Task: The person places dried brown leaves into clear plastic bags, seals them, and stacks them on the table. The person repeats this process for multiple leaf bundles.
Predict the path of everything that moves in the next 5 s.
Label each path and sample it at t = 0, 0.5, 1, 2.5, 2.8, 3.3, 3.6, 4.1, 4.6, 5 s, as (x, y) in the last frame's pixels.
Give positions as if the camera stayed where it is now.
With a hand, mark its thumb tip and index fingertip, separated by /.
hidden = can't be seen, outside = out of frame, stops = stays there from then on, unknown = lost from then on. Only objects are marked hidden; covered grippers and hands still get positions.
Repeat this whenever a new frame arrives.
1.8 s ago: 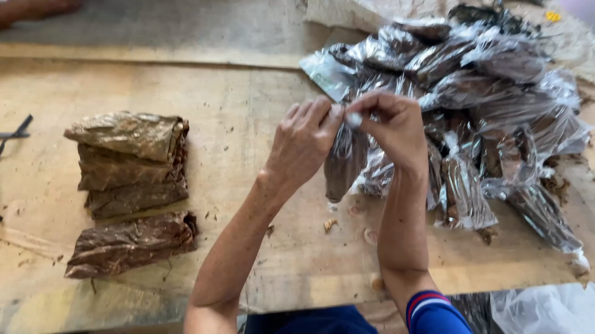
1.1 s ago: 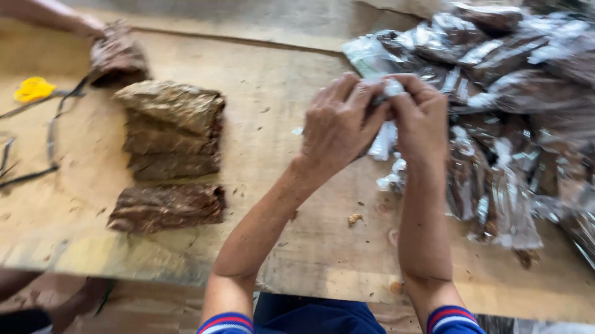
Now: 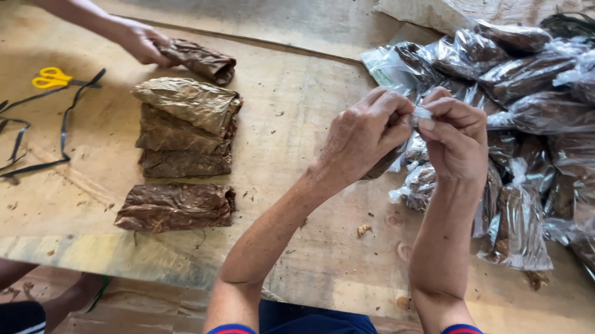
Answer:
knotted clear bag of dried leaves: (394, 153) (401, 158) (404, 150) outside outside (593, 101) hidden hidden hidden hidden
folded stack of clear plastic bags: (402, 137) (402, 137) (402, 137) (402, 137) (402, 137) (402, 137) (402, 137) (402, 137) (379, 147) (359, 165)
left hand: (411, 122)/(407, 112) (411, 113)/(416, 110) (420, 119)/(425, 115) (369, 98)/(356, 82) (366, 112)/(354, 97) (379, 124)/(372, 124) (363, 108)/(352, 110) (395, 144)/(384, 137) (373, 126)/(365, 131) (361, 124)/(352, 116)
right hand: (421, 123)/(422, 113) (425, 117)/(423, 121) (421, 120)/(421, 119) outside outside (571, 82)/(593, 85) unknown

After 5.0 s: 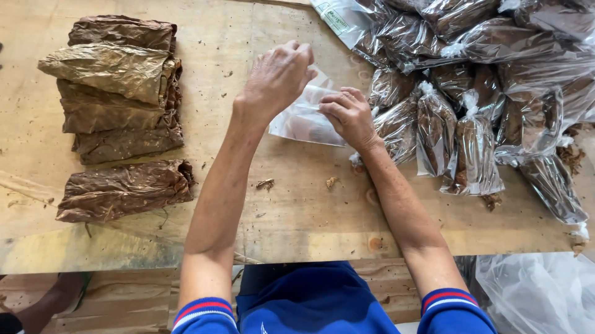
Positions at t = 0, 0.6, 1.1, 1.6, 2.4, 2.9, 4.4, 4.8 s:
folded stack of clear plastic bags: (309, 113) (309, 110) (311, 103) (315, 100) (318, 100) (309, 94) (317, 106) (319, 114)
left hand: (318, 74)/(307, 66) (302, 65)/(298, 71) (299, 62)/(296, 64) (291, 60)/(289, 63) (287, 58)/(288, 54) (280, 55)/(279, 52) (300, 67)/(295, 63) (331, 79)/(329, 75)
right hand: (318, 108)/(320, 108) (323, 98)/(343, 68) (348, 86)/(352, 84) (351, 86)/(357, 82) (356, 82)/(360, 75) (354, 78)/(358, 72) (342, 87)/(348, 84) (341, 84)/(348, 84)

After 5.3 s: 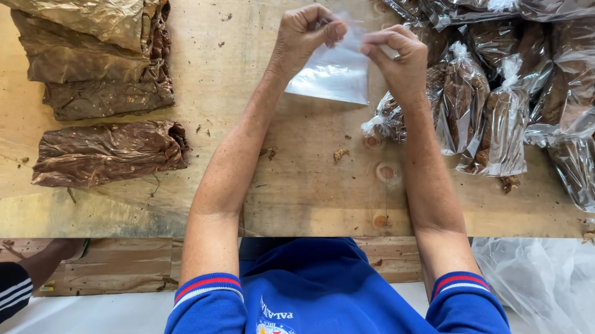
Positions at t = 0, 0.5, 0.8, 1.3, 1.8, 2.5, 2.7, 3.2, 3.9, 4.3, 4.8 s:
folded stack of clear plastic bags: (333, 67) (335, 59) (336, 54) (346, 64) (345, 63) (365, 57) (354, 58) (352, 51) (379, 66) stops
single clear plastic bag: hidden hidden hidden hidden hidden (299, 32) (279, 26) (289, 3) (285, 92) (300, 97) (299, 108)
left hand: (344, 29)/(340, 29) (325, 9)/(320, 17) (303, 12)/(295, 19) (360, 17)/(357, 19) (348, 7)/(353, 18) outside outside outside outside outside (380, 4)/outside
right hand: (360, 46)/(364, 38) (396, 24)/(390, 19) (420, 19)/(415, 15) (386, 32)/(391, 38) (378, 40)/(399, 47) (447, 16)/(443, 48) (429, 17)/(452, 17) (316, 86)/(322, 50) outside outside/(392, 21) (349, 31)/(373, 33)

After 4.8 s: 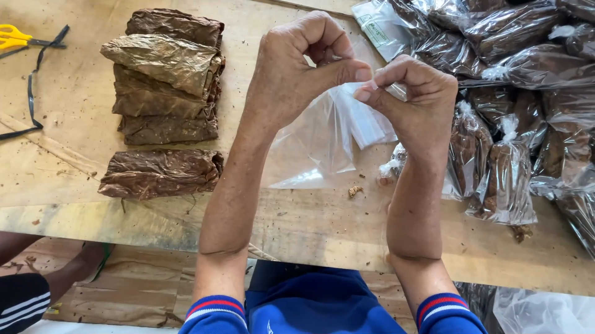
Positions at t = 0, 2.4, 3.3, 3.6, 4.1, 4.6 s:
single clear plastic bag: (316, 137) (351, 115) (343, 117) (335, 116) (355, 57) (356, 77)
left hand: (373, 71)/(342, 64) (382, 59)/(354, 70) (385, 58)/(385, 53) (377, 44)/(349, 54) (398, 65)/(382, 58) (382, 52)/(373, 58)
right hand: (355, 87)/(372, 89) (413, 80)/(436, 94) (391, 56)/(394, 77) (372, 76)/(384, 71) (393, 54)/(391, 59) (396, 43)/(393, 50)

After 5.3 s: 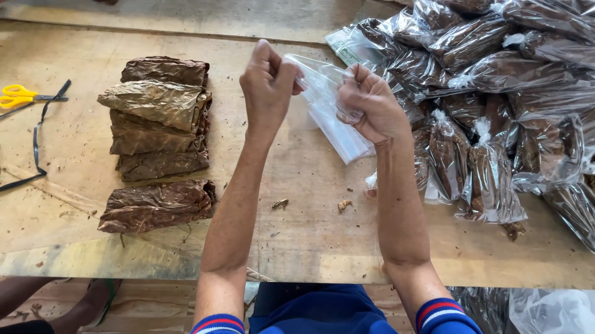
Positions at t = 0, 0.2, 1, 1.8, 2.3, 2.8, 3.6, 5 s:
single clear plastic bag: (318, 85) (315, 81) (330, 76) (346, 100) (344, 111) (353, 129) (357, 133) (350, 119)
reddish-brown rolled leaf bundle: (158, 206) (158, 206) (158, 206) (158, 206) (158, 206) (169, 208) (323, 205) (310, 159)
left hand: (290, 61)/(286, 68) (300, 64)/(292, 70) (320, 85)/(325, 75) (323, 86)/(333, 87) (200, 147)/(202, 150) (165, 210)/(169, 195) (332, 198)/(337, 174) (306, 150)/(292, 133)
right hand: (341, 95)/(350, 83) (331, 87)/(334, 92) (324, 90)/(352, 80) (359, 98)/(375, 90) (349, 122)/(364, 120) (343, 157)/(353, 133) (351, 151)/(351, 147) (333, 174)/(334, 166)

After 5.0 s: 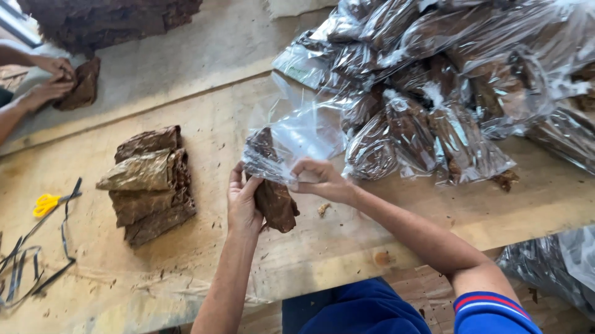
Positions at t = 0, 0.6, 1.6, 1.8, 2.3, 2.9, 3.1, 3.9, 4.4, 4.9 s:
single clear plastic bag: (288, 135) (299, 131) (301, 115) (301, 119) (312, 124) (328, 122) (326, 128) (278, 132) (293, 128) (275, 141)
reddish-brown rolled leaf bundle: (270, 181) (280, 177) (276, 156) (278, 158) (300, 178) (305, 171) (300, 167) (264, 155) (287, 161) (276, 164)
left hand: (264, 174)/(248, 163) (269, 163)/(254, 166) (280, 183)/(273, 173) (279, 185)/(272, 171) (300, 200)/(297, 175) (305, 200)/(308, 167) (310, 195)/(301, 192) (258, 167)/(257, 162) (293, 178)/(291, 175) (292, 173)/(265, 159)
right hand: (290, 188)/(290, 181) (288, 184)/(301, 168) (296, 151)/(310, 144) (297, 152)/(318, 128) (306, 146)/(307, 141) (299, 153)/(301, 150) (288, 177)/(287, 175) (283, 191)/(283, 185) (268, 174)/(266, 160) (259, 209)/(256, 208)

